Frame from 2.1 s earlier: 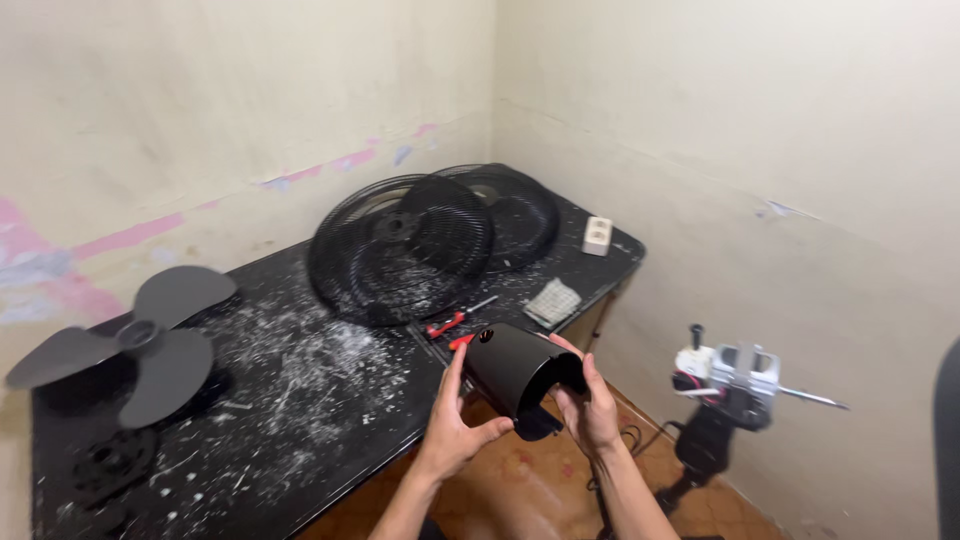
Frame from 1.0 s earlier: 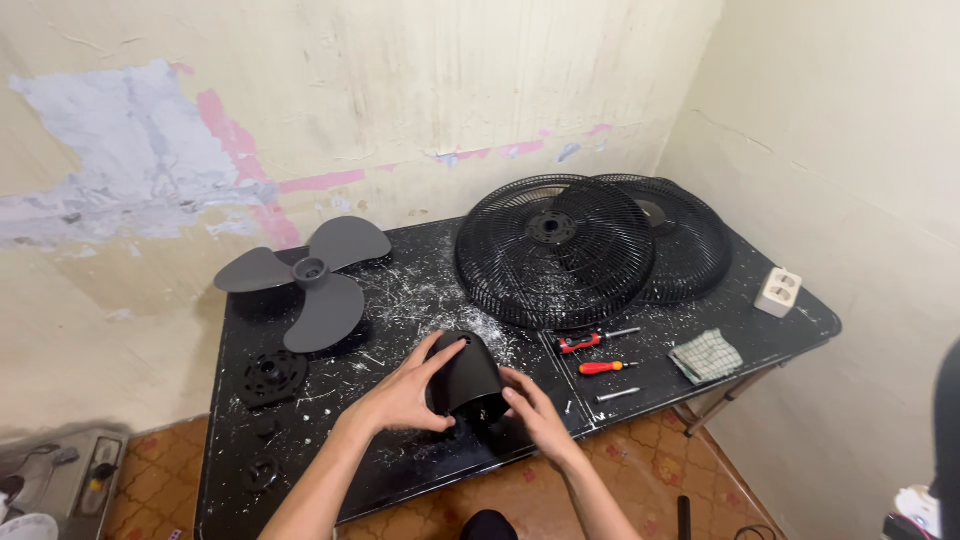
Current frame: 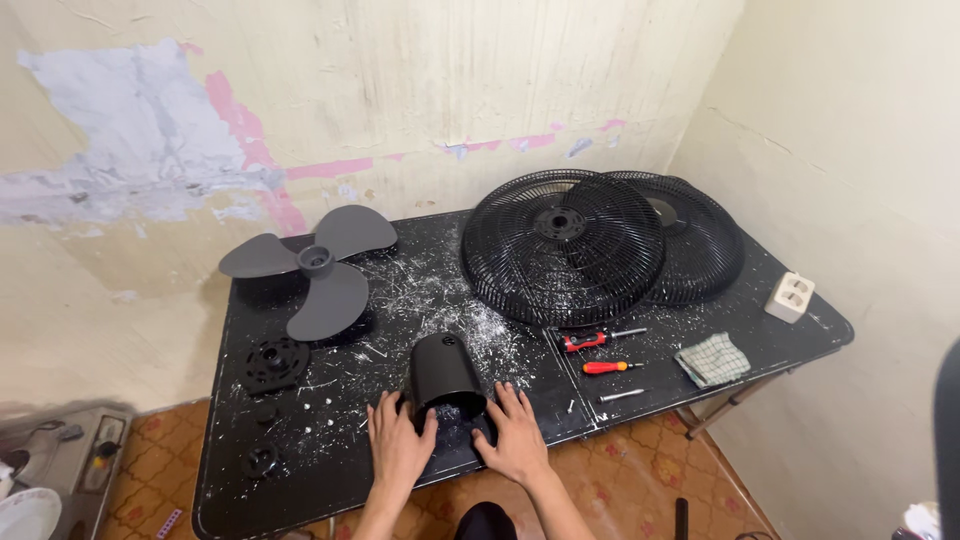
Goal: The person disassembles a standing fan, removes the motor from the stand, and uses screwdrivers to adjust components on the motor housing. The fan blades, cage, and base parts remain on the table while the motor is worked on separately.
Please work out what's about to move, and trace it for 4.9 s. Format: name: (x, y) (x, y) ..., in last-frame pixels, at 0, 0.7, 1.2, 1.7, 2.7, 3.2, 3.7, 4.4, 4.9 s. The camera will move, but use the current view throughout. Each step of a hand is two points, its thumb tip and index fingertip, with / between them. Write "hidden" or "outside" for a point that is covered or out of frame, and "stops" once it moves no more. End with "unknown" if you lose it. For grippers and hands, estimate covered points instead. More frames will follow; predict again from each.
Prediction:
black plastic motor cover: (446, 378) (416, 330) (410, 306) stops
fan stand with exposed motor: (926, 525) (926, 525) (926, 525) (926, 525) (926, 525) (926, 525) (926, 525) (926, 525) outside
left hand: (431, 411)/(408, 405) (402, 361)/(382, 354) (399, 338)/(382, 337) (397, 336)/(377, 335) (409, 336)/(389, 336) (414, 342)/(384, 335) (424, 363)/(365, 325) (573, 413)/(570, 387) (574, 399)/(575, 388)
right hand: (478, 434)/(488, 397) (475, 436)/(484, 395) (476, 436)/(484, 395) (476, 435)/(485, 394) (473, 435)/(482, 395) (500, 438)/(501, 406) (692, 539)/(692, 522) outside outside

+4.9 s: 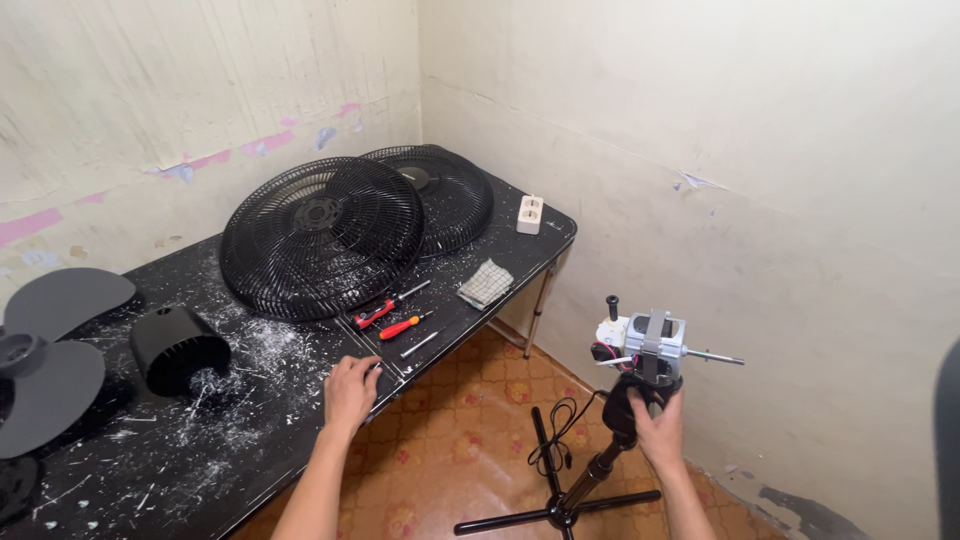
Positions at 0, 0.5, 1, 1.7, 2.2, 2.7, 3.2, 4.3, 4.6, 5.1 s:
fan stand with exposed motor: (645, 357) (651, 358) (641, 353) (644, 339) (657, 341) (663, 342) (638, 355) (658, 353) (659, 354) (654, 363)
left hand: (378, 368)/(378, 358) (382, 357)/(374, 348) (426, 356)/(428, 345) (690, 364)/(625, 300) (683, 363)/(650, 306) (684, 373)/(635, 301) (644, 427)/(592, 381) (651, 389)/(644, 373) (651, 389)/(644, 379) (635, 409)/(637, 382)
right hand: (632, 389)/(655, 369) (634, 392)/(654, 374) (624, 392)/(641, 371) (620, 399)/(642, 369) (622, 397)/(655, 365) (672, 420)/(672, 381) (685, 312)/(695, 285) (703, 334)/(695, 339) (708, 339)/(698, 340) (751, 355)/(747, 327)

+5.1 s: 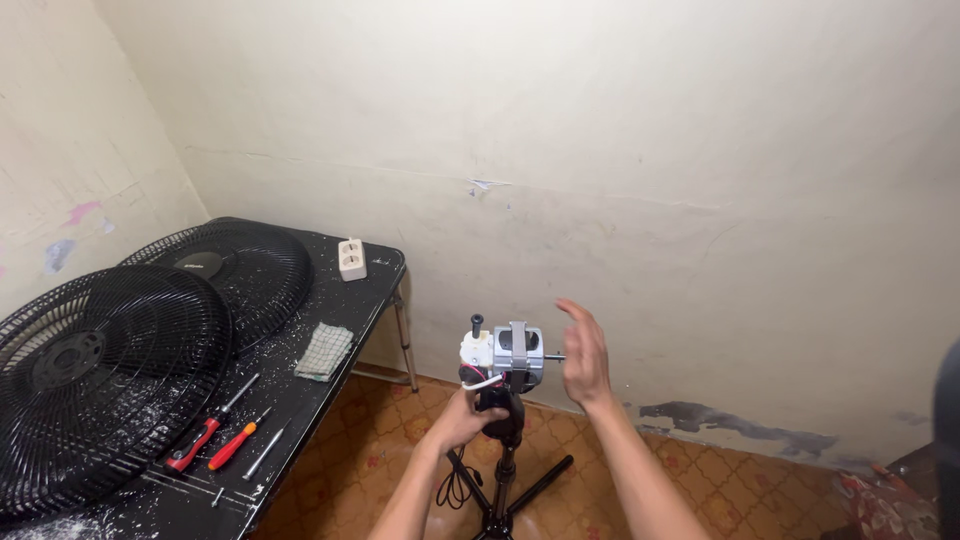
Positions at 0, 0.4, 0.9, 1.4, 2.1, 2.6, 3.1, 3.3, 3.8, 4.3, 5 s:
fan stand with exposed motor: (507, 361) (504, 355) (501, 359) (477, 352) (462, 381) (486, 378) (475, 381) (479, 380) (458, 395) (442, 412) (440, 396)
red and black screwdriver: (209, 429) (209, 429) (209, 429) (209, 429) (209, 429) (209, 429) (210, 425) (211, 434) (261, 405) (412, 352) (532, 360)
left hand: (505, 413)/(500, 385) (504, 408)/(506, 384) (509, 404)/(491, 369) (485, 400)/(451, 388) (233, 446)/(227, 444) (199, 461)/(173, 447) (195, 456)/(177, 449) (197, 461)/(177, 453) (251, 444)/(232, 435) (402, 413)/(377, 398) (458, 467)/(413, 450)
right hand: (569, 328)/(561, 302) (538, 417)/(539, 395) (473, 431)/(519, 390) (466, 426)/(465, 405) (436, 458)/(444, 426) (449, 456)/(459, 419) (442, 462)/(449, 424) (445, 467)/(455, 419) (467, 475)/(486, 400) (510, 390)/(502, 373) (526, 368)/(521, 331)

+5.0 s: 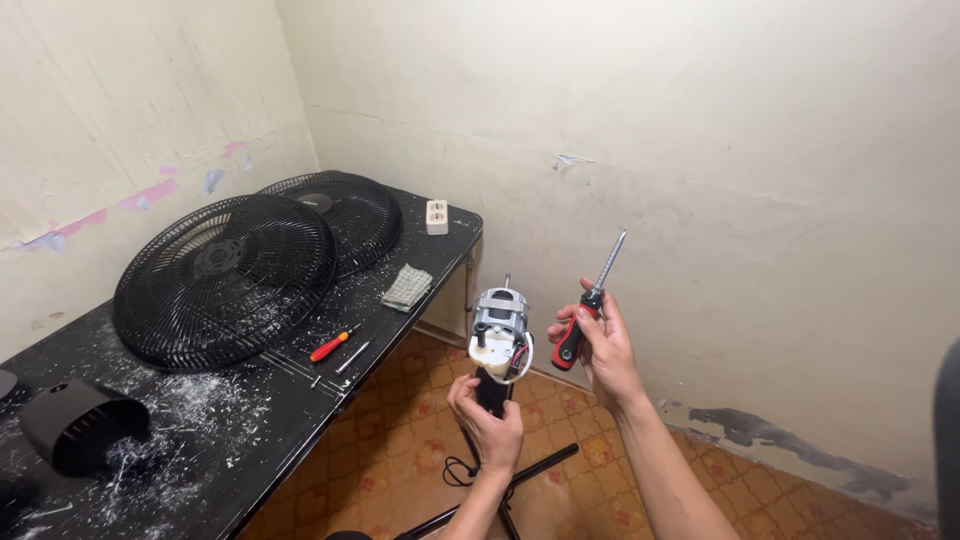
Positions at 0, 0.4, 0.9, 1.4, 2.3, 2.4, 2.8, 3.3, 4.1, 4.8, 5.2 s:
fan stand with exposed motor: (499, 336) (495, 338) (495, 278) (480, 287) (441, 283) (441, 281) (443, 280) (462, 281) (458, 276) (430, 294) (439, 292)
red and black screwdriver: (588, 306) (601, 346) (595, 368) (577, 372) (490, 333) (488, 331) (488, 326) (530, 347) (548, 366) (513, 399) (497, 399)
left hand: (507, 396)/(472, 373) (515, 374)/(478, 359) (517, 322)/(489, 303) (497, 319)/(464, 296) (462, 321)/(445, 300) (463, 318)/(442, 301) (466, 320)/(452, 305) (475, 328)/(466, 297) (483, 312)/(448, 288) (459, 322)/(451, 319) (465, 320)/(454, 311)
right hand: (582, 309)/(581, 282) (597, 348)/(615, 310) (595, 377)/(600, 344) (574, 381)/(579, 344) (493, 356)/(483, 323) (491, 357)/(480, 323) (496, 352)/(487, 321) (535, 366)/(528, 335) (555, 386)/(546, 359) (515, 414)/(509, 389) (501, 415)/(493, 389)

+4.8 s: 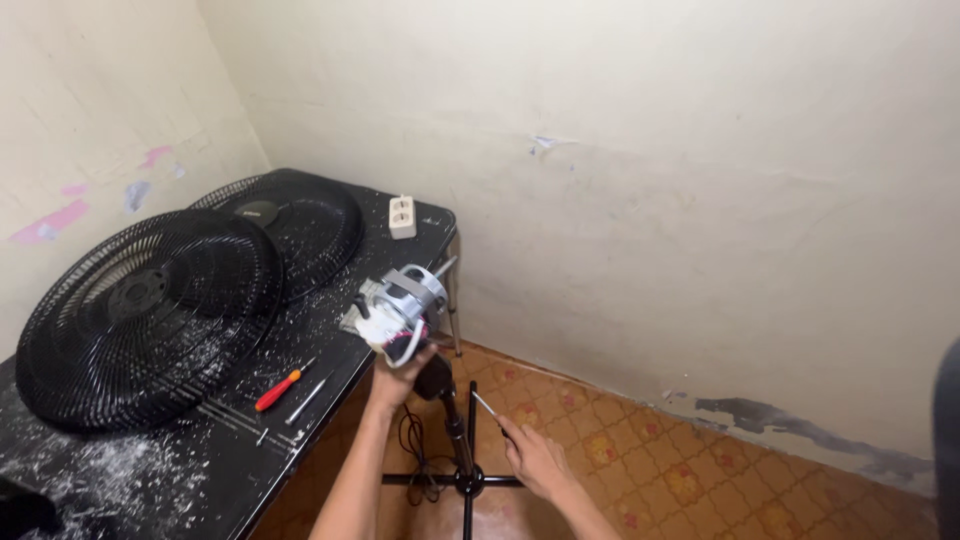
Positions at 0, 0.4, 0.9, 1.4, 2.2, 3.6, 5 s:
fan stand with exposed motor: (401, 314) (408, 313) (408, 315) (410, 318) (411, 323) (431, 309) (454, 296)
red and black screwdriver: (504, 429) (486, 430) (490, 429) (495, 426) (487, 426) (589, 440) (560, 423)
left hand: (435, 347)/(427, 341) (441, 347)/(429, 332) (440, 348)/(429, 335) (441, 352)/(432, 336) (443, 359)/(436, 346) (461, 326)/(407, 337) (494, 337)/(454, 321)
right hand: (508, 444)/(499, 414) (492, 446)/(481, 416) (498, 447)/(486, 416) (506, 447)/(485, 414) (491, 445)/(483, 413) (586, 453)/(590, 414) (561, 445)/(559, 402)

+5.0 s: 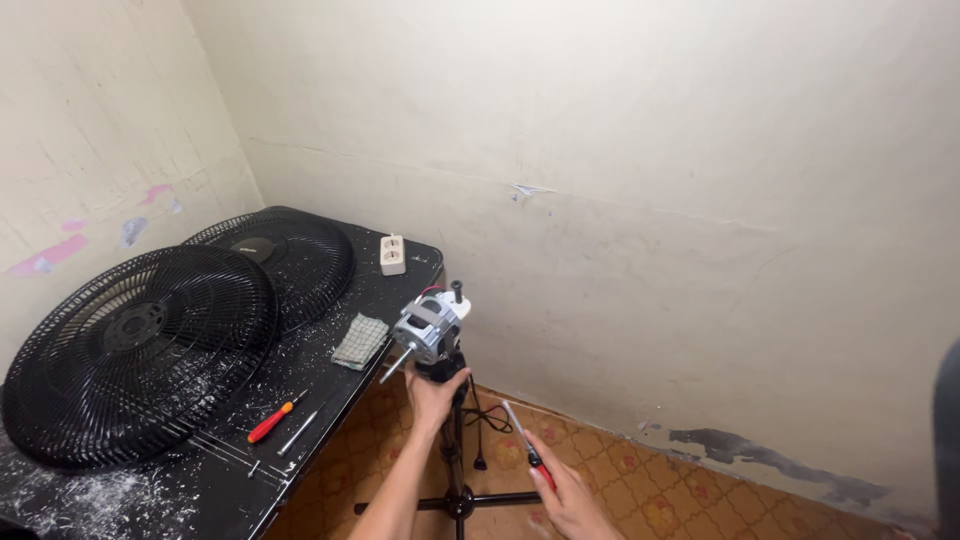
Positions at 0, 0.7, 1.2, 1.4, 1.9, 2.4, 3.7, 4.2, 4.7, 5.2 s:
red and black screwdriver: (531, 451) (490, 391) (486, 390) (488, 390) (488, 393) (487, 393) (503, 434) (426, 438) (252, 437) (244, 406)
left hand: (469, 369)/(430, 354) (459, 375)/(441, 357) (460, 376)/(438, 353) (460, 376)/(441, 355) (462, 384)/(452, 368) (461, 379)/(453, 367) (466, 442)/(461, 427) (421, 484)/(406, 466) (241, 471)/(229, 455) (232, 434)/(222, 425)
right hand: (532, 473)/(530, 431) (497, 410)/(487, 384) (493, 407)/(485, 380) (494, 407)/(485, 380) (507, 418)/(481, 380) (486, 408)/(474, 377) (497, 433)/(504, 407) (429, 448)/(439, 417) (447, 407)/(468, 374) (429, 379)/(477, 336)

